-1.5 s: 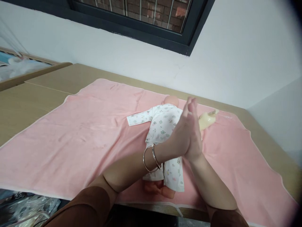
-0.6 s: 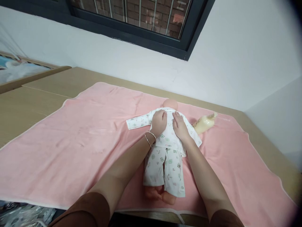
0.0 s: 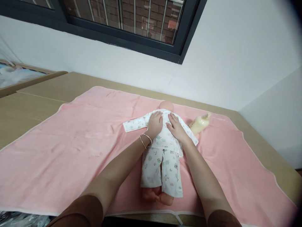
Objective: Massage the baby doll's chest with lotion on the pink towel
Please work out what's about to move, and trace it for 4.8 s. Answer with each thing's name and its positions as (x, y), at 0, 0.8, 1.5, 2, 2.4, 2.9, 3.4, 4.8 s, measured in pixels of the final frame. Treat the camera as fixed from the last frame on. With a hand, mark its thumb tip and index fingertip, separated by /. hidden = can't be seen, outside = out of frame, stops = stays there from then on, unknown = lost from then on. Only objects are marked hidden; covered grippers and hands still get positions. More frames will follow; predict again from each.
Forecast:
left hand: (160, 117)/(163, 114) (164, 126)/(165, 117) (161, 121)/(163, 116) (164, 124)/(166, 123) (163, 122)/(161, 115) (164, 122)/(162, 115) (163, 120)/(164, 119) (165, 123)/(166, 118)

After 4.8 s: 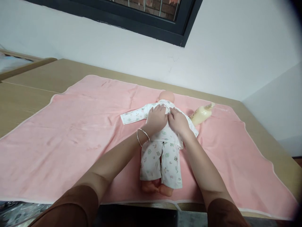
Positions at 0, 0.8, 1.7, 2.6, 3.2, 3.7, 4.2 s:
left hand: (165, 115)/(166, 109) (166, 114)/(161, 104) (165, 115)/(160, 104) (165, 114)/(163, 109) (166, 113)/(163, 106) (165, 115)/(161, 105) (164, 114)/(162, 117)

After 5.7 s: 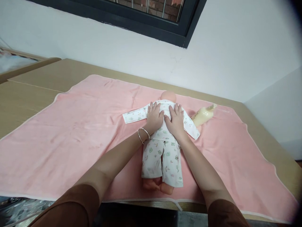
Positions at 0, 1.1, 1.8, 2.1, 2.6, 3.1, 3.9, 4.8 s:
left hand: (162, 111)/(160, 104) (178, 112)/(178, 106) (195, 105)/(209, 110) (186, 97)/(212, 101) unknown
right hand: (166, 115)/(170, 106) (206, 102)/(204, 92) (209, 102)/(209, 98) (191, 108)/(187, 92) unknown

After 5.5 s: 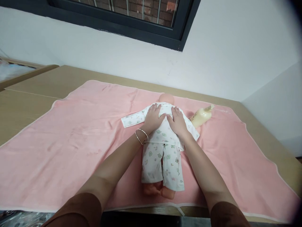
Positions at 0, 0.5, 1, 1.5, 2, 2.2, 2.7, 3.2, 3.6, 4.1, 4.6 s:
left hand: (165, 114)/(161, 106) (164, 114)/(164, 107) (162, 111)/(163, 109) (164, 116)/(165, 113) (166, 116)/(166, 115) (165, 113)/(163, 110) (165, 113)/(161, 107) (165, 113)/(161, 106) (165, 113)/(162, 106) (166, 115)/(162, 109) (166, 116)/(166, 117)
right hand: (167, 114)/(171, 108) (168, 115)/(171, 108) (168, 114)/(169, 108) (168, 114)/(166, 119) (169, 115)/(168, 114) (169, 113)/(168, 115) (168, 112)/(168, 110) (168, 112)/(168, 109) (168, 112)/(169, 107) (169, 113)/(168, 112) (170, 116)/(167, 118)

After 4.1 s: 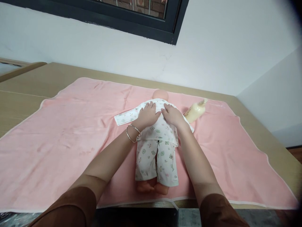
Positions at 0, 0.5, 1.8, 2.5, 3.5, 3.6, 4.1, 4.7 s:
left hand: (160, 112)/(156, 105) (160, 112)/(160, 113) (158, 110)/(156, 103) stops
right hand: (163, 109)/(162, 108) (164, 112)/(162, 114) (164, 109)/(163, 104) (163, 108)/(163, 104) (165, 107)/(163, 106) stops

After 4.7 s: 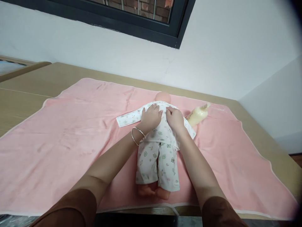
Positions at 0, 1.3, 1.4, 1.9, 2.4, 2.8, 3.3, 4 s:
left hand: (161, 111)/(160, 107) (161, 112)/(159, 105) (161, 112)/(160, 105) (155, 107)/(160, 104) (152, 104)/(158, 104) (157, 109)/(158, 103) (197, 131)/(198, 138) (192, 106)/(201, 108)
right hand: (168, 110)/(164, 110) (167, 110)/(166, 105) (166, 110)/(166, 105) (159, 112)/(155, 104) (162, 113)/(160, 106) (163, 112)/(159, 107) (223, 98)/(220, 92) (213, 99)/(204, 103)

